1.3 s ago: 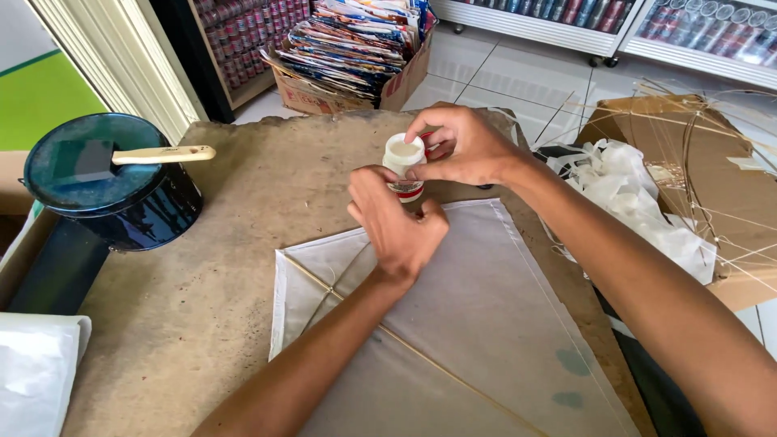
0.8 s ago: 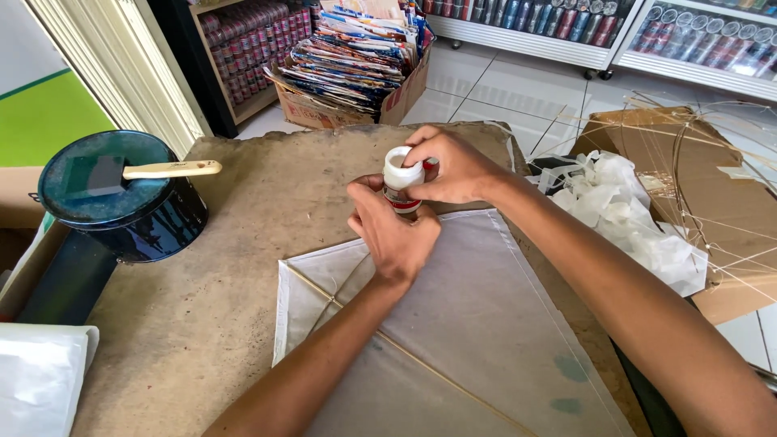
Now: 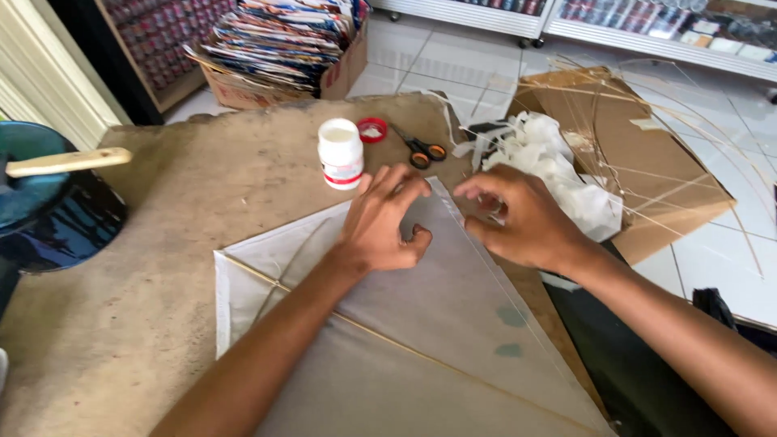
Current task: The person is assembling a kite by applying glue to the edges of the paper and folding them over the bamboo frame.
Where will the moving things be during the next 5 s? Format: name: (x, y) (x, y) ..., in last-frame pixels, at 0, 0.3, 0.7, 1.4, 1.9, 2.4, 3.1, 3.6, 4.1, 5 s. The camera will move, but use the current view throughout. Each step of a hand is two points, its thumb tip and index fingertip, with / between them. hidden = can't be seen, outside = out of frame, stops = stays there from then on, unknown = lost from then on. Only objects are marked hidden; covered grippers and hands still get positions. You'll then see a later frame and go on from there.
left hand: (415, 229)/(428, 198) (438, 251)/(449, 217) stops
right hand: (472, 226)/(462, 190) (472, 263)/(470, 227) (470, 262)/(464, 226) (472, 264)/(462, 224) (474, 266)/(472, 243) (464, 261)/(461, 222) (474, 281)/(491, 277) (464, 268)/(465, 237) (464, 272)/(475, 245) (475, 266)/(469, 232)

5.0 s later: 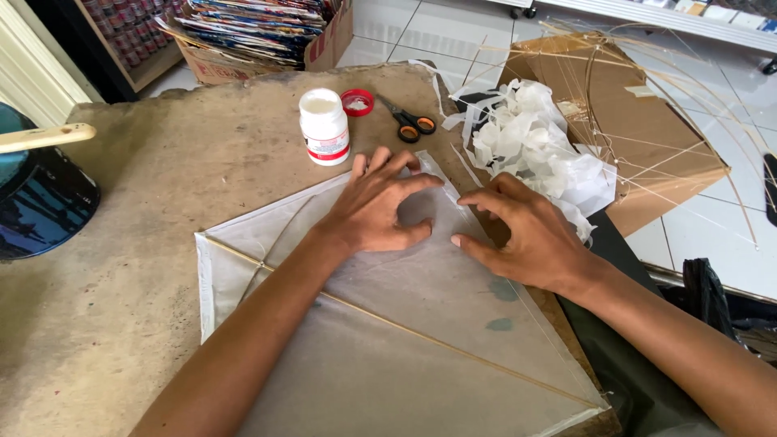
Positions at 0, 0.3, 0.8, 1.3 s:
right hand: (467, 239)/(460, 204) (458, 239)/(453, 193) (457, 241)/(437, 184) (460, 242)/(448, 177)

